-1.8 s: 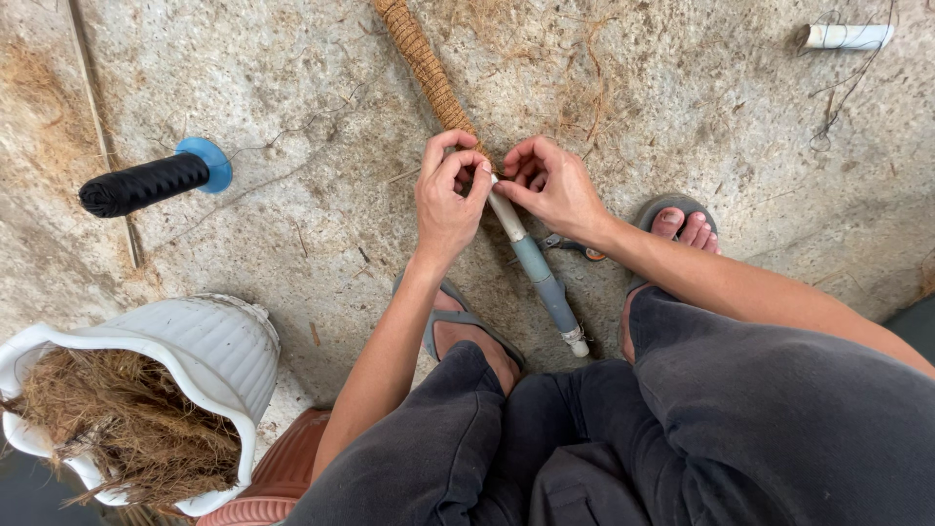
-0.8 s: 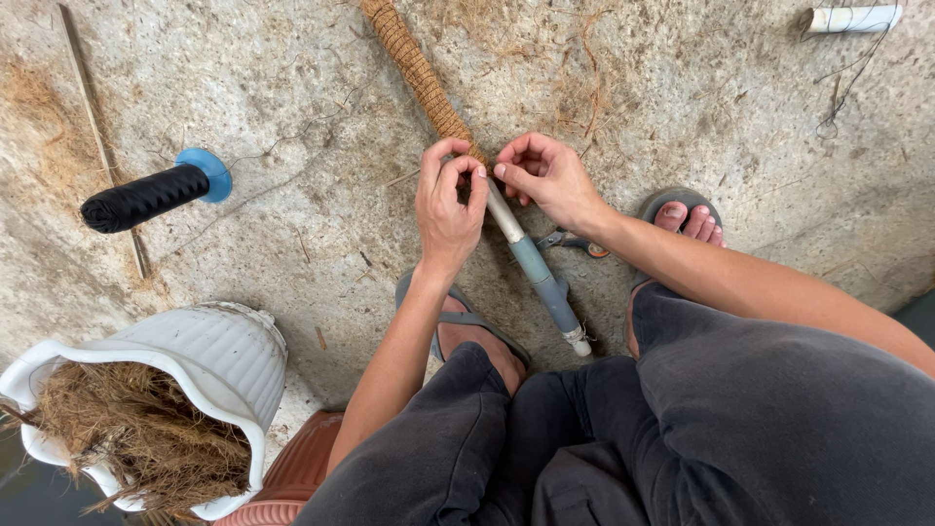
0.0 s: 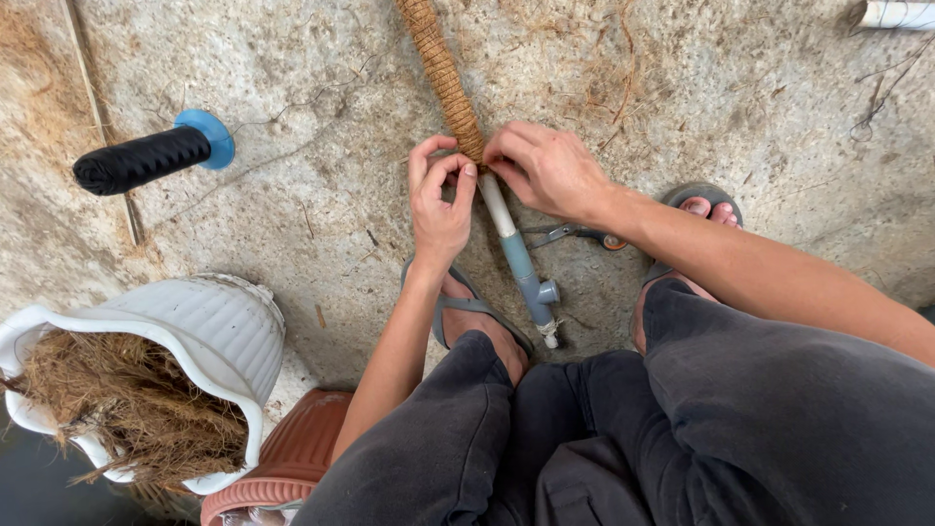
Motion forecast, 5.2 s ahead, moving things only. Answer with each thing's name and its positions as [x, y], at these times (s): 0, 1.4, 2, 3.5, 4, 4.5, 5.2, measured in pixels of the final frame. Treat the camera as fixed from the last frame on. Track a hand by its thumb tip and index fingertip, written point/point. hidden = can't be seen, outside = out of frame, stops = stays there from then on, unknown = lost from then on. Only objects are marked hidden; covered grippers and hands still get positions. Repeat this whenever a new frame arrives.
PVC pipe wrapped in coconut fiber: [473, 150] [476, 153] [476, 150] [470, 145] [467, 144] [488, 146] [501, 147]
left hand: [471, 166]/[470, 164] [470, 161]/[470, 162] [474, 160]/[472, 159] [471, 164]/[464, 158] [468, 162]/[462, 157] [485, 178]/[480, 176] [504, 193]/[497, 188]
right hand: [498, 170]/[492, 157] [495, 176]/[497, 158] [498, 184]/[489, 174] [490, 164]/[483, 153] [482, 161]/[486, 147] [502, 159]/[500, 147] [528, 157]/[526, 152]

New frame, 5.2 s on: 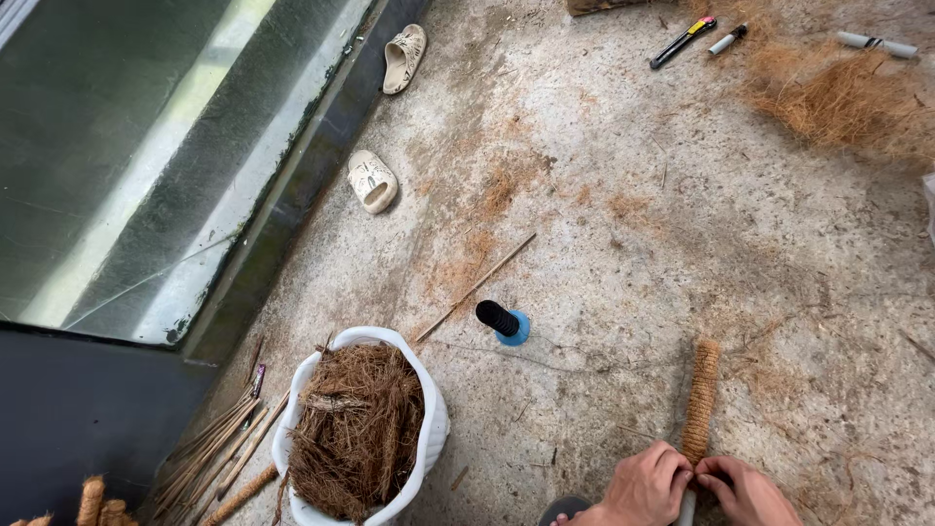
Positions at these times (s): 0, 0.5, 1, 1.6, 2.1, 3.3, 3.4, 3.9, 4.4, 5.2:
PVC pipe wrapped in coconut fiber: [694, 450] [693, 412] [715, 463] [712, 458] [713, 465] stops
left hand: [688, 477]/[684, 470] [691, 426]/[686, 417] [716, 478]/[712, 470] [712, 471]/[708, 462] [710, 477]/[704, 468] stops
right hand: [706, 479]/[705, 474] [711, 426]/[707, 425] [730, 471]/[728, 470] [730, 470]/[732, 467] [733, 481]/[735, 479] [720, 482]/[727, 476] [720, 484]/[726, 480] [721, 486]/[729, 483] [725, 484]/[734, 485] [718, 487]/[724, 484]

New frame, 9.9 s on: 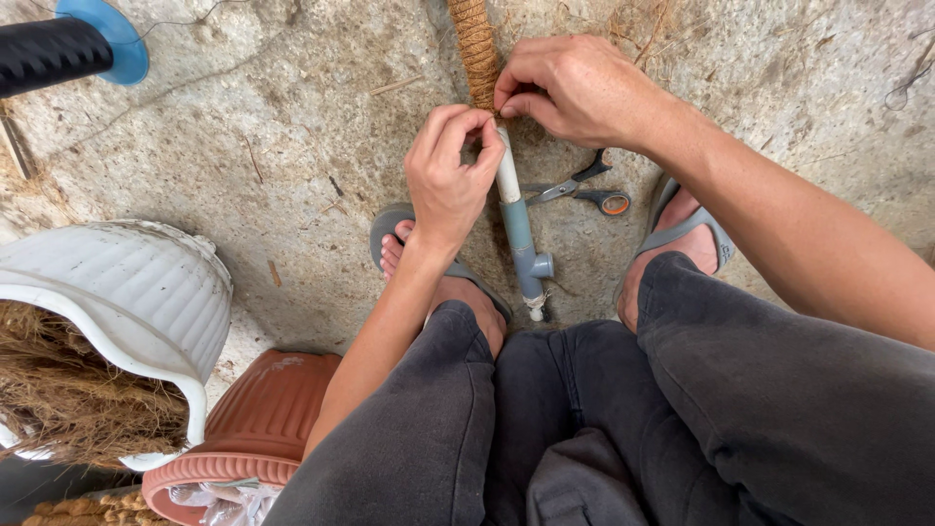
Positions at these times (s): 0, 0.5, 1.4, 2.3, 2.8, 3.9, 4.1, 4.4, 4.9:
PVC pipe wrapped in coconut fiber: [486, 101] [477, 111] [480, 117] [469, 113] [488, 126] [517, 140] [516, 139] [521, 151] [497, 158]
left hand: [491, 123]/[481, 115] [469, 129]/[464, 122] [444, 140]/[437, 135] [461, 134]/[452, 128] [498, 143]/[488, 104] [526, 164]/[521, 120] [528, 162]/[505, 117] [534, 176]/[530, 136] [504, 180]/[518, 141]
right hand: [510, 110]/[510, 97] [507, 120]/[496, 94] [496, 131]/[472, 105] [489, 132]/[484, 120] [542, 116]/[538, 116] [552, 143]/[543, 151] [545, 152]/[537, 157] [574, 111]/[570, 108] [545, 156]/[550, 145]

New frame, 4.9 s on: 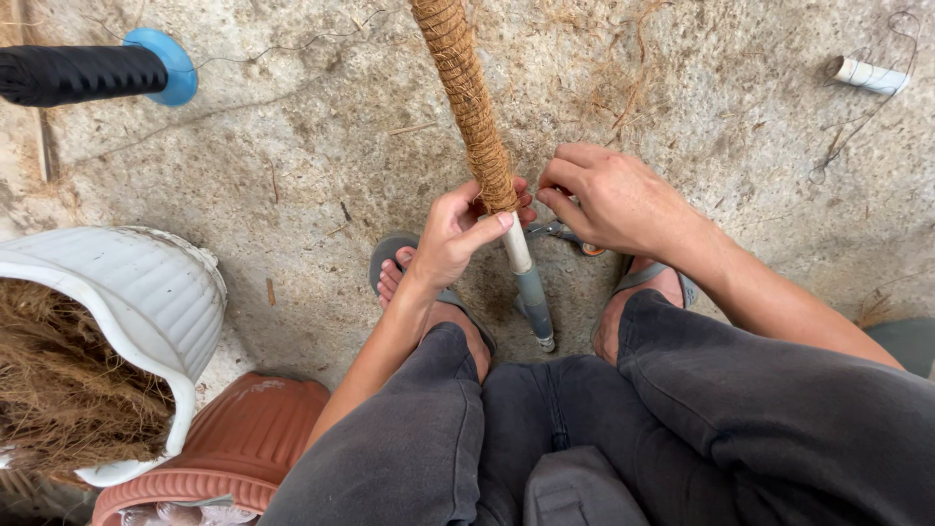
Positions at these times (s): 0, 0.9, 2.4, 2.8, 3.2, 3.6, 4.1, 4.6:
PVC pipe wrapped in coconut fiber: [501, 197] [519, 189] [437, 155] [438, 153] [492, 170] [498, 176] [459, 160] [483, 178]
gray and orange scissors: [560, 231] [560, 231] [567, 234] [590, 183] [522, 210] [528, 209] [561, 186] [528, 212]
left hand: [507, 217]/[519, 184] [521, 215]/[526, 185] [436, 177]/[441, 159] [439, 176]/[443, 152] [491, 198]/[506, 164] [494, 199]/[507, 165] [464, 182]/[473, 146] [494, 199]/[503, 158]
right hand: [545, 198]/[549, 189] [553, 183]/[556, 204] [594, 255]/[585, 217] [590, 237]/[569, 202] [538, 240]/[514, 203] [535, 245]/[514, 213] [558, 225]/[535, 191] [540, 266]/[529, 215]

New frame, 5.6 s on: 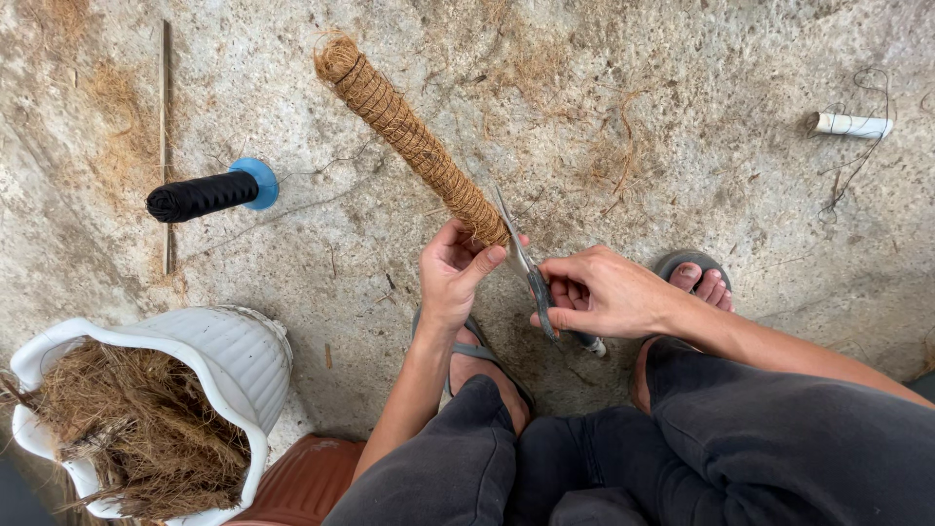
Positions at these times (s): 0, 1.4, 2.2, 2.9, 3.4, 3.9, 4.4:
PVC pipe wrapped in coconut fiber: [492, 232] [450, 190] stops
gray and orange scissors: [526, 259] [592, 166] [548, 153] stops
black and orange scissors: hidden hidden hidden hidden hidden [538, 33] [484, 149]
left hand: [502, 251]/[494, 220] [415, 140]/[418, 156] outside outside outside outside [477, 94]/[465, 112]
right hand: [539, 322]/[556, 302] [595, 199]/[620, 184] outside unknown

